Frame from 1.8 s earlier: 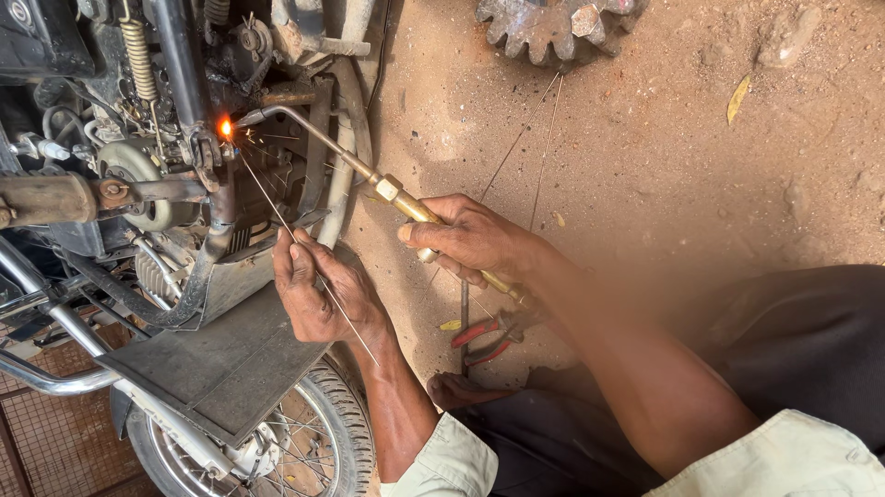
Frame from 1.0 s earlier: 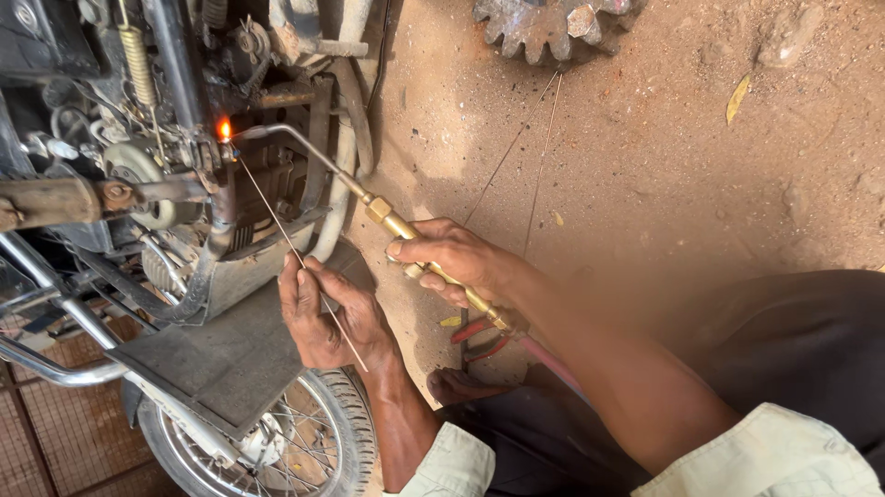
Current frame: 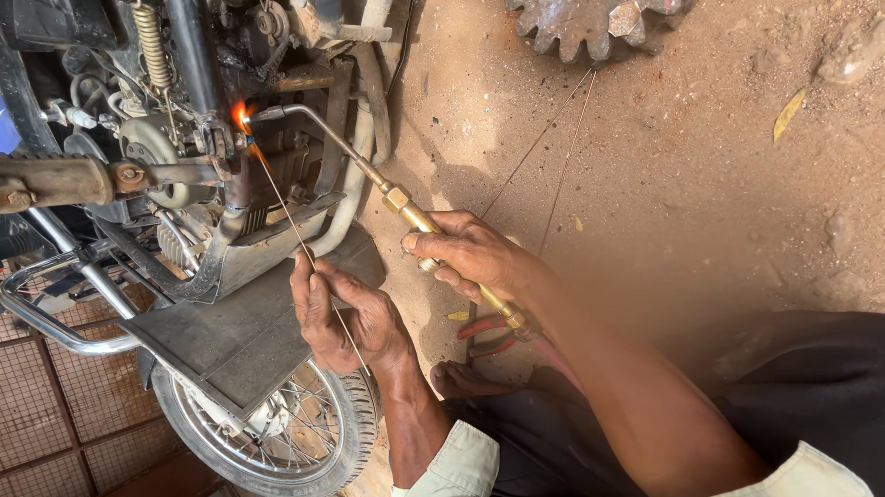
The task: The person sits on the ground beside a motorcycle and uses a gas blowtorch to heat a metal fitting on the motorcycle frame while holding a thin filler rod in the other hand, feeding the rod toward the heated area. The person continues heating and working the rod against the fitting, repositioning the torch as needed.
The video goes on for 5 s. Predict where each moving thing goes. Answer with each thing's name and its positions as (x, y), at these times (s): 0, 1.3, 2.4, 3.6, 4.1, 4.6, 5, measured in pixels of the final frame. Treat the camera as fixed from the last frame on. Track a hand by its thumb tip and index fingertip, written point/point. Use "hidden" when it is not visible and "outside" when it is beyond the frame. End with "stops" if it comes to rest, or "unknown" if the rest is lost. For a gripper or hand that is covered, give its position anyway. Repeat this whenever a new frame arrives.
brass gas welding torch: (396, 200) (390, 189) (389, 184) stops
thin metal filler rod: (311, 260) (302, 248) stops
left hand: (326, 265)/(311, 279) (319, 262)/(303, 272) (316, 259)/(303, 270) (312, 256)/(300, 269) (313, 253)/(301, 266) stops
right hand: (408, 244)/(411, 253) (402, 234)/(408, 245) (402, 230)/(416, 248) stops

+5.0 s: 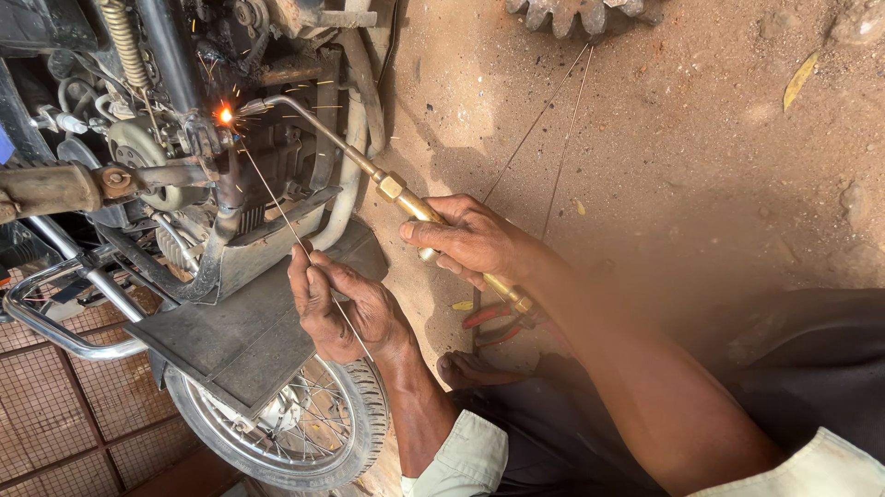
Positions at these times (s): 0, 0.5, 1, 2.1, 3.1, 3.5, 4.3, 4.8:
thin metal filler rod: (307, 254) (309, 251) (308, 248) (314, 243) (315, 239) (313, 237) stops
left hand: (321, 257)/(314, 278) (321, 254)/(318, 276) (323, 251)/(319, 268) (327, 244)/(324, 266) (325, 240)/(322, 258) (326, 239)/(324, 258) (321, 234)/(319, 252) (323, 234)/(319, 253)

